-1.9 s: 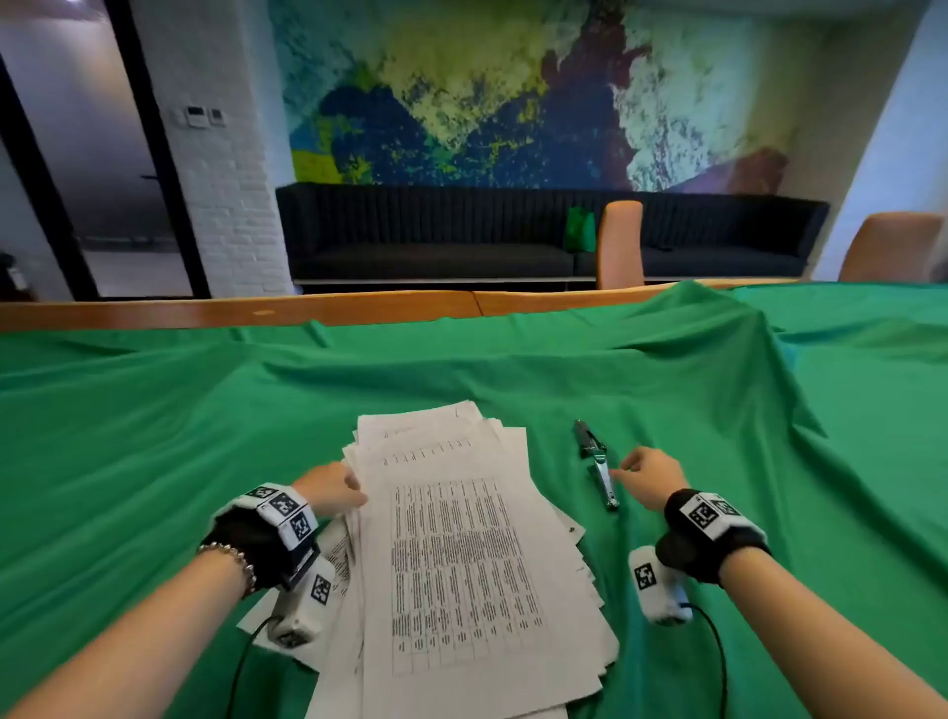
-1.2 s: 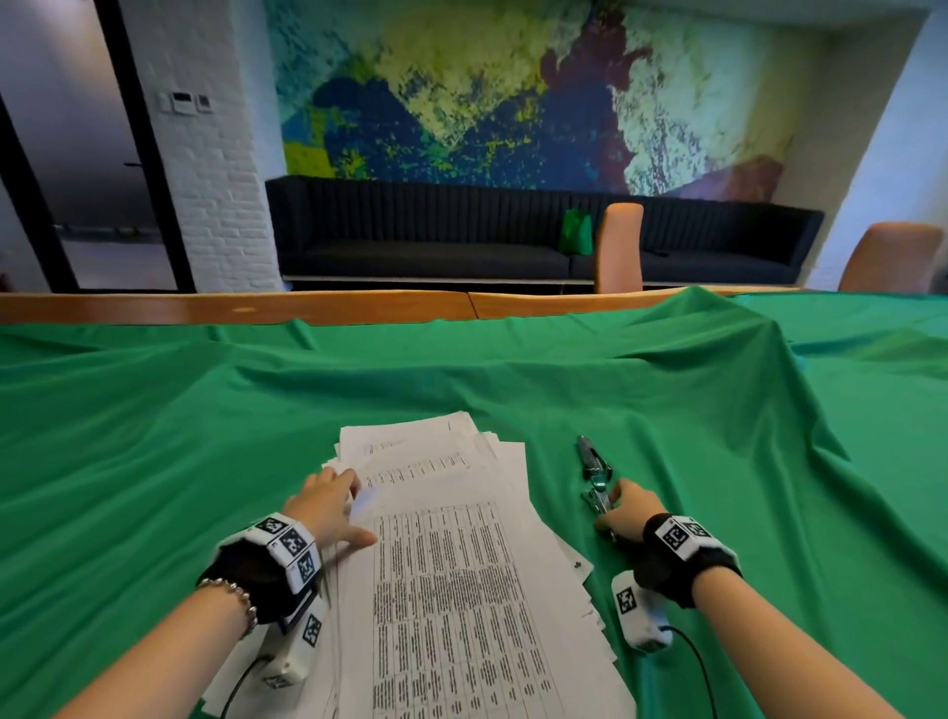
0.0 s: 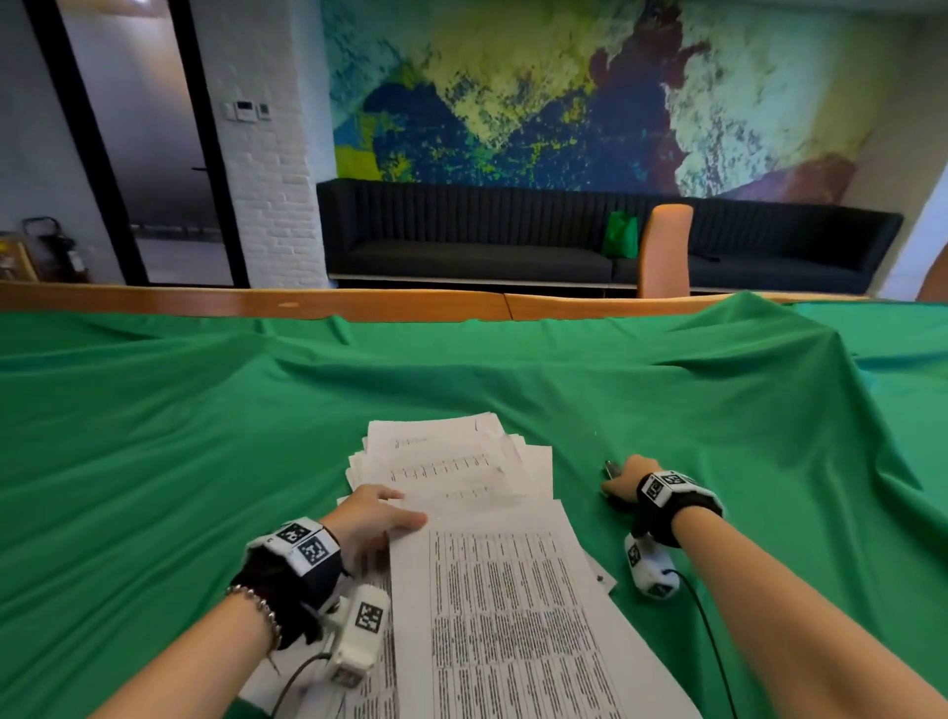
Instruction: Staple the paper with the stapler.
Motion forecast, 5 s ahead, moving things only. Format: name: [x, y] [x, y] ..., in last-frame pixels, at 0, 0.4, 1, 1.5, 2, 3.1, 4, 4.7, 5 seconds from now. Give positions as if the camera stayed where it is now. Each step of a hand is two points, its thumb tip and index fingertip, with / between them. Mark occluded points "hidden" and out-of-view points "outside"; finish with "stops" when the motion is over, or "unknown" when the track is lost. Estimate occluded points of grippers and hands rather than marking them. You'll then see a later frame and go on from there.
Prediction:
silver stapler: [612, 471] [556, 477] [478, 531] [484, 541] [471, 570] [463, 531] [451, 511] [458, 537] [456, 552]
set of printed sheets: [511, 615] [530, 633] [505, 632] [518, 653] [514, 661] [510, 649] [554, 615] [535, 641] [536, 644]
left hand: [424, 526]/[410, 508] [430, 514]/[424, 516] [439, 493]/[450, 496] [434, 515]/[431, 534] [431, 512]/[424, 520] [427, 487]/[423, 498] [425, 484]/[426, 495] [424, 509]/[411, 533] [424, 514]/[409, 540]
right hand: [607, 483]/[628, 484] [546, 494]/[548, 476] [455, 534]/[472, 542] [472, 540]/[475, 550] [457, 557]/[471, 566] [450, 533]/[461, 546] [442, 517]/[459, 531] [440, 531]/[453, 558] [439, 537]/[451, 561]

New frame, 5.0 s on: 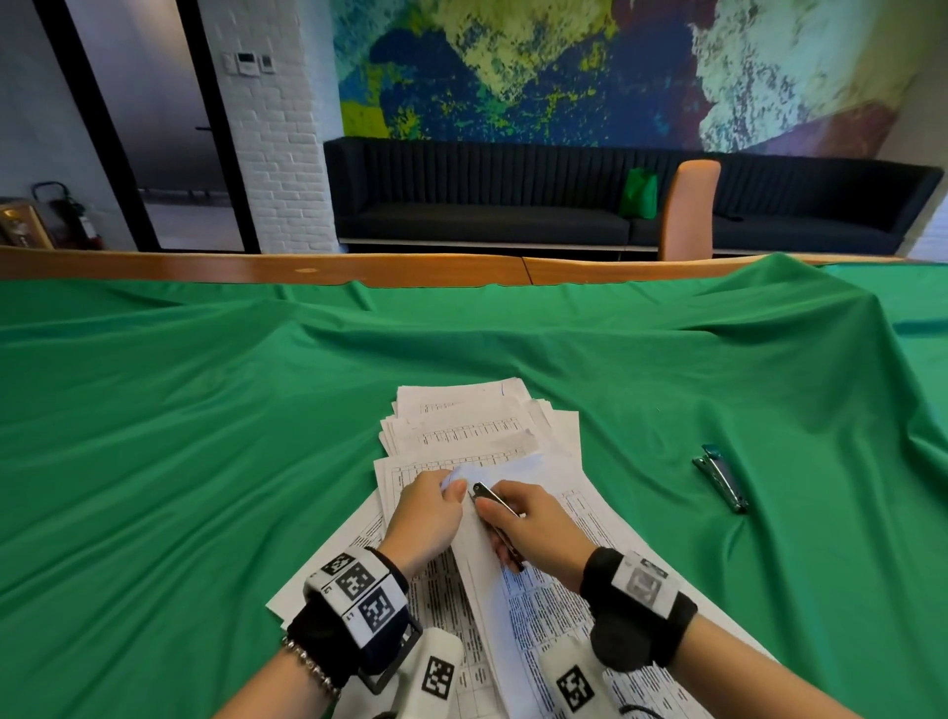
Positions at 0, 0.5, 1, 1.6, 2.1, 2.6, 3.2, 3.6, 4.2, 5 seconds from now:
silver stapler: [499, 511] [488, 492] [493, 495] [485, 495] [517, 473] [521, 500] [533, 507] [577, 565] stops
set of printed sheets: [570, 596] [582, 589] [571, 594] [587, 574] [573, 578] [574, 590] [570, 592] [575, 592] [577, 599] [575, 602]
left hand: [462, 475]/[450, 500] [460, 473]/[471, 490] [451, 469]/[468, 486] [450, 474]/[468, 493] [455, 487]/[472, 493] [465, 485]/[473, 503] [479, 488]/[472, 511] [485, 485]/[480, 515] [478, 487]/[481, 489] [479, 481]/[467, 507]
right hand: [479, 497]/[491, 520] [477, 494]/[492, 504] [479, 486]/[486, 507] [472, 496]/[477, 502] [499, 472]/[498, 472] [499, 495]/[513, 509] [522, 497]/[535, 502] [481, 487]/[493, 514] [490, 494]/[488, 505] [477, 497]/[482, 498]

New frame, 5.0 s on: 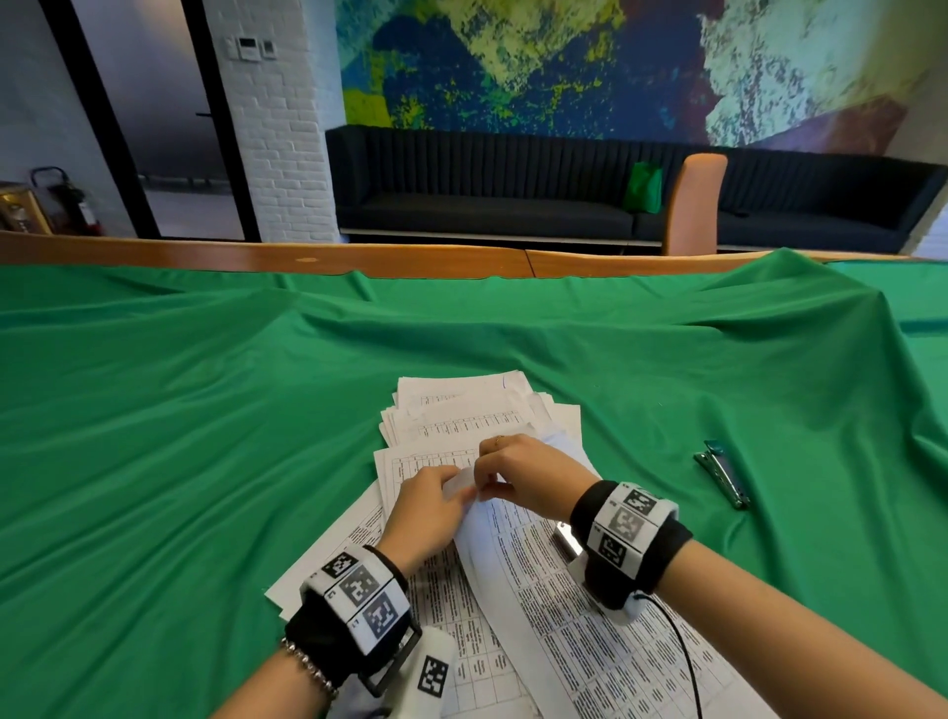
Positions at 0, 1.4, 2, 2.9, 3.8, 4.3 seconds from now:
silver stapler: [569, 544] [569, 544] [598, 568] [546, 494] [545, 505] [546, 456]
set of printed sheets: [575, 596] [598, 593] [587, 599] [595, 591] stops
left hand: [480, 474]/[467, 500] [476, 479]/[474, 474] [479, 463]/[471, 483] [489, 451]/[489, 482] [493, 460]/[483, 496] [483, 460]/[472, 485]
right hand: [477, 490]/[483, 491] [682, 468]/[680, 473] [553, 558]/[568, 538] [511, 492]/[529, 507] [503, 472]/[518, 504] [524, 456]/[541, 463]

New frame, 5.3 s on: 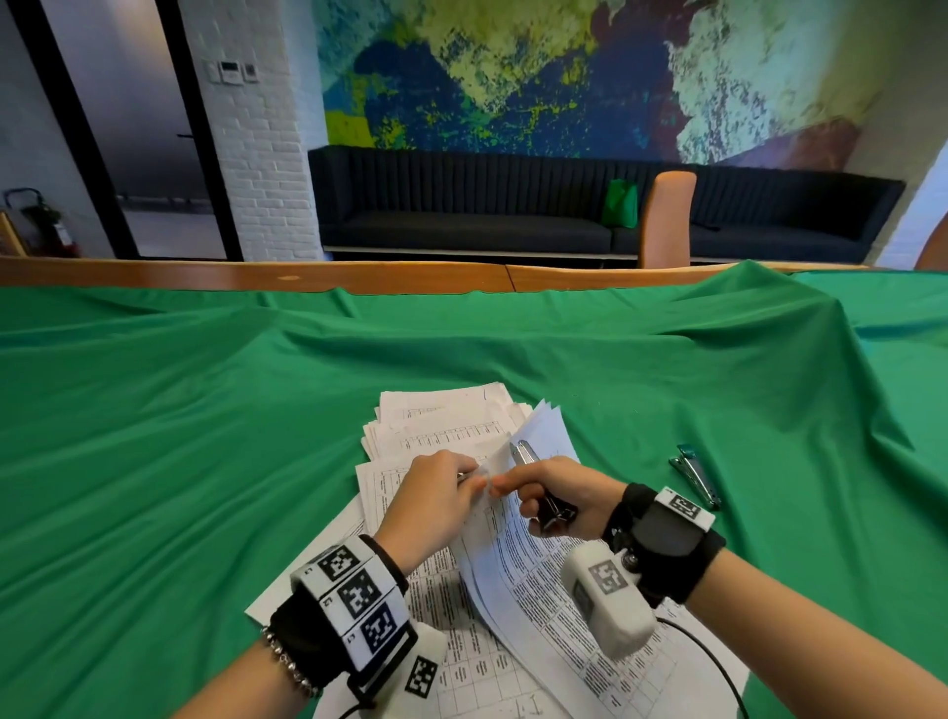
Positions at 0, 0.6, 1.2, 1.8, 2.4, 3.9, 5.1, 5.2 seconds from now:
silver stapler: [539, 483] [510, 482] [530, 466] [518, 497] [508, 471] [509, 484] [586, 521] [583, 528]
set of printed sheets: [578, 586] [577, 584] [569, 575] [569, 579] [566, 584] [570, 579] [556, 592] [556, 594]
left hand: [490, 467]/[482, 501] [478, 467]/[483, 486] [480, 448]/[483, 464] [470, 451]/[467, 474] [473, 450]/[464, 478] [467, 452]/[465, 480] [450, 514]/[441, 513] [456, 525]/[437, 513]
right hand: [492, 486]/[494, 492] [501, 484]/[503, 486] [488, 465]/[494, 468] [495, 475]/[505, 491] [485, 472]/[500, 468] [485, 476]/[507, 492] [569, 521]/[566, 518] [562, 529]/[562, 518]

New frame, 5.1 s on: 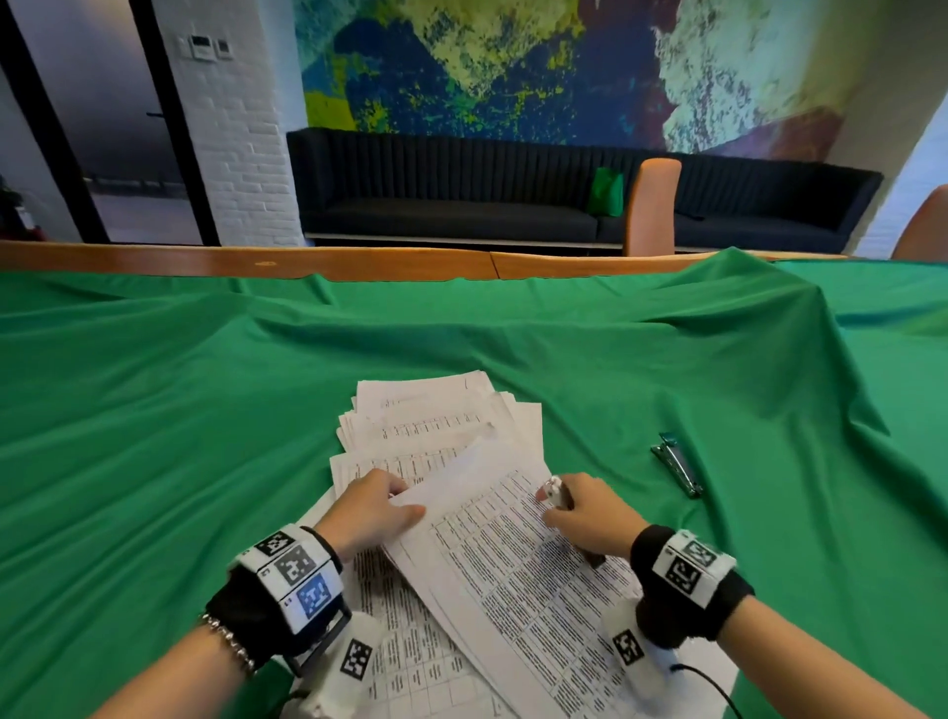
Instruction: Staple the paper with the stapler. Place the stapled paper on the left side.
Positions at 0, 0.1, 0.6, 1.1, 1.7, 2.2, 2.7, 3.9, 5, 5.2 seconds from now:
silver stapler: [566, 511] [563, 518] [678, 530] [775, 517] [686, 490] [536, 446] [503, 446] [455, 470] stops
set of printed sheets: [533, 586] [533, 587] [609, 562] [661, 331] [574, 323] [161, 569] [119, 605] stops
set of printed sheets: hidden hidden [454, 566] [454, 566] [454, 566] [454, 566] [454, 566] [472, 576] [498, 591] [499, 588]
left hand: [426, 507]/[417, 505] [432, 518]/[413, 505] [472, 422]/[472, 413] [549, 210]/[554, 222] [359, 216]/[354, 240] [212, 366]/[196, 383] [205, 438]/[201, 408] [401, 455]/[405, 454] [418, 446]/[410, 463] [417, 449]/[415, 462]
right hand: [548, 512]/[546, 508] [541, 520]/[542, 508] [640, 522]/[652, 519] [721, 502]/[731, 512] [647, 481]/[675, 491] [509, 454]/[531, 461] [462, 485]/[496, 460] [438, 464]/[439, 471] [435, 468]/[439, 492] [438, 472]/[444, 490]

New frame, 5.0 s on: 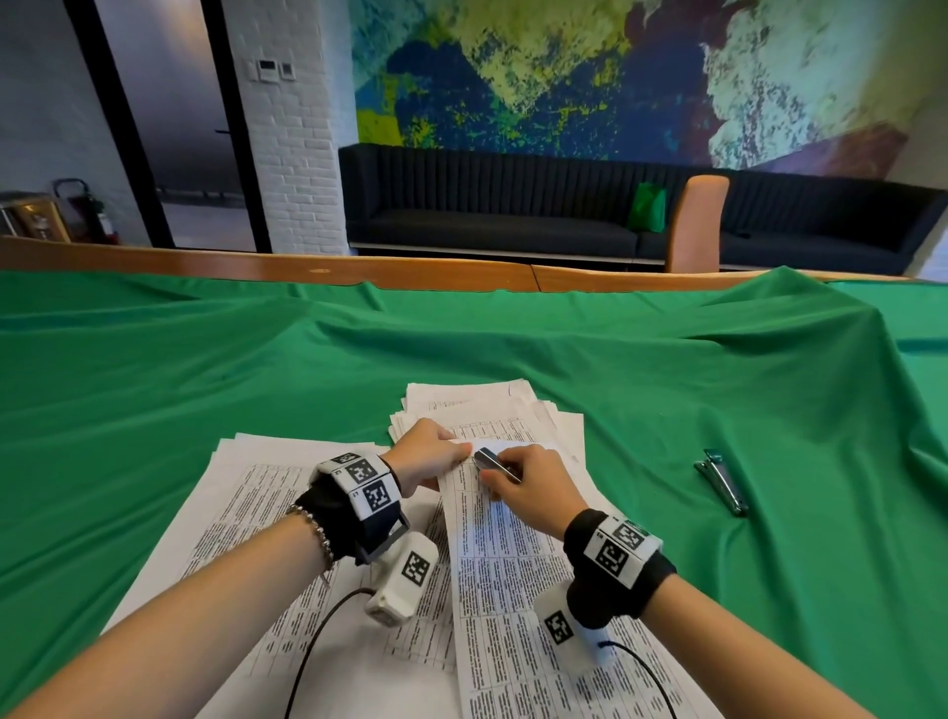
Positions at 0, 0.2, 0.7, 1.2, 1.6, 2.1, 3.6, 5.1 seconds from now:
silver stapler: [499, 465] [502, 468] [514, 500] [490, 507] [484, 503] [484, 499] [594, 536] [550, 471]
set of printed sheets: [545, 586] [545, 584] [556, 603] [554, 604] [556, 599] [562, 603] [559, 591] [232, 550]
left hand: [469, 446]/[462, 461] [468, 448]/[465, 461] [466, 502]/[459, 487] [480, 539]/[453, 499] [485, 542]/[450, 503] [483, 542]/[448, 507] [495, 533]/[470, 492] [262, 397]/[269, 388]
right hand: [486, 467]/[489, 489] [488, 470]/[493, 488] [500, 496]/[516, 498] [482, 500]/[500, 512] [480, 496]/[496, 503] [479, 495]/[494, 513] [563, 517]/[580, 487] [527, 472]/[547, 480]

